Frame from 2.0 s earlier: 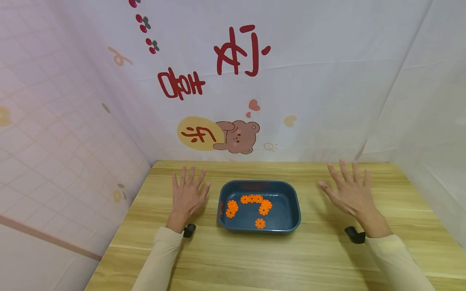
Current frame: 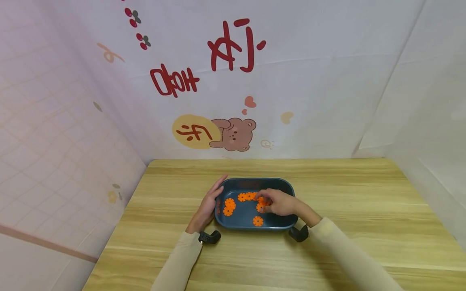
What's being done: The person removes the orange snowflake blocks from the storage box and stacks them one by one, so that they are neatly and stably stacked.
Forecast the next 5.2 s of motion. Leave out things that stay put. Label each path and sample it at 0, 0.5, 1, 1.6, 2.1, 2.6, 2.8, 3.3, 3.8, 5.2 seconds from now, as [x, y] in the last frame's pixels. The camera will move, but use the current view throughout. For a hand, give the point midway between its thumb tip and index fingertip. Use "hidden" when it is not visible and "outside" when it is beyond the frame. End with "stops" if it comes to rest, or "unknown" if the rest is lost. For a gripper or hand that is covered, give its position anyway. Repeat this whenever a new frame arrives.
orange snowflake block: [261, 208] [261, 208] [261, 208] [261, 208] [262, 198] [284, 190] [294, 188] [314, 193] [316, 197] [315, 198]
right hand: [258, 207] [259, 209] [260, 209] [261, 209] [262, 199] [284, 190] [294, 189] [314, 192] [319, 197] [318, 196]

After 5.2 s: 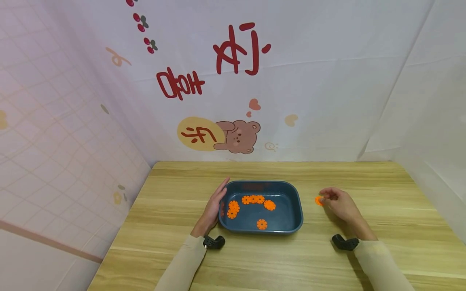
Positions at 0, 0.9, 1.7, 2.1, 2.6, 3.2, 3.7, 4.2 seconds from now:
right hand: [322, 198] [287, 194] [258, 214] [260, 219] [260, 224] [262, 223] [262, 221] [260, 217]

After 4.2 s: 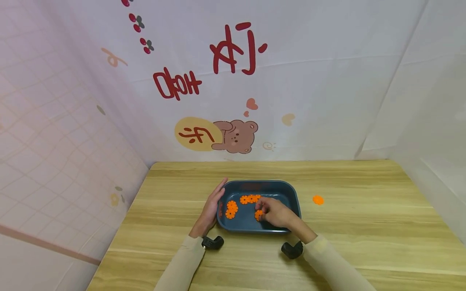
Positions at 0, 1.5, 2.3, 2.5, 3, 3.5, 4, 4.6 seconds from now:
orange snowflake block: [260, 214] [271, 193] [304, 185] [312, 187] [320, 195] [319, 197] stops
right hand: [259, 217] [270, 198] [304, 189] [312, 191] [321, 196] [320, 199] stops

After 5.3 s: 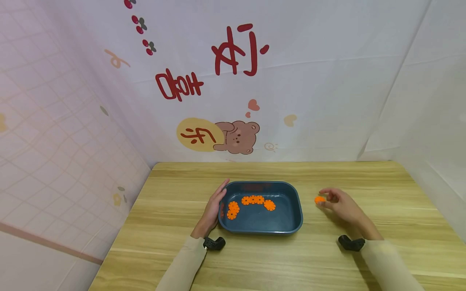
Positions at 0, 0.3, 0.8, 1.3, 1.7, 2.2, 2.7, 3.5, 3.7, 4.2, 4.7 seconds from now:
right hand: [320, 199] [314, 192] [289, 190] [272, 194] [270, 203] [268, 205] [267, 208] [263, 210] [263, 211] [266, 208] [267, 199]

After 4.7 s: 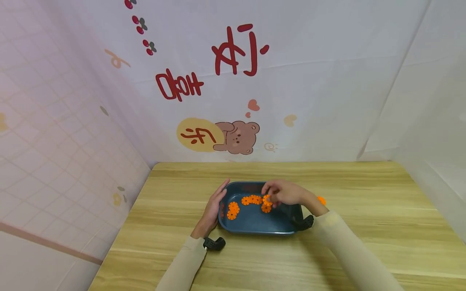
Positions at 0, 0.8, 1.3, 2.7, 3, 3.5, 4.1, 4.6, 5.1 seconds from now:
orange snowflake block: [267, 200] [280, 194] [290, 191] [322, 197] [322, 198] stops
right hand: [267, 199] [278, 198] [289, 197] [322, 201] [322, 201] [320, 203] [320, 202] [320, 202] [320, 195]

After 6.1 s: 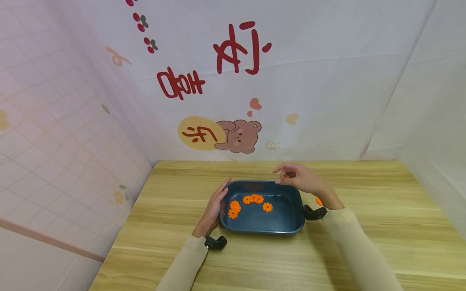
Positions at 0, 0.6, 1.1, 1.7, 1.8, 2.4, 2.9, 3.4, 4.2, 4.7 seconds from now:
orange snowflake block: [267, 207] [267, 207] [267, 207] [267, 206] [267, 206] [268, 208] [268, 208] [270, 204] [273, 192] [278, 191]
right hand: [276, 180] [264, 201] [265, 207] [267, 208] [267, 208] [268, 210] [268, 209] [269, 204] [274, 194] [277, 195]

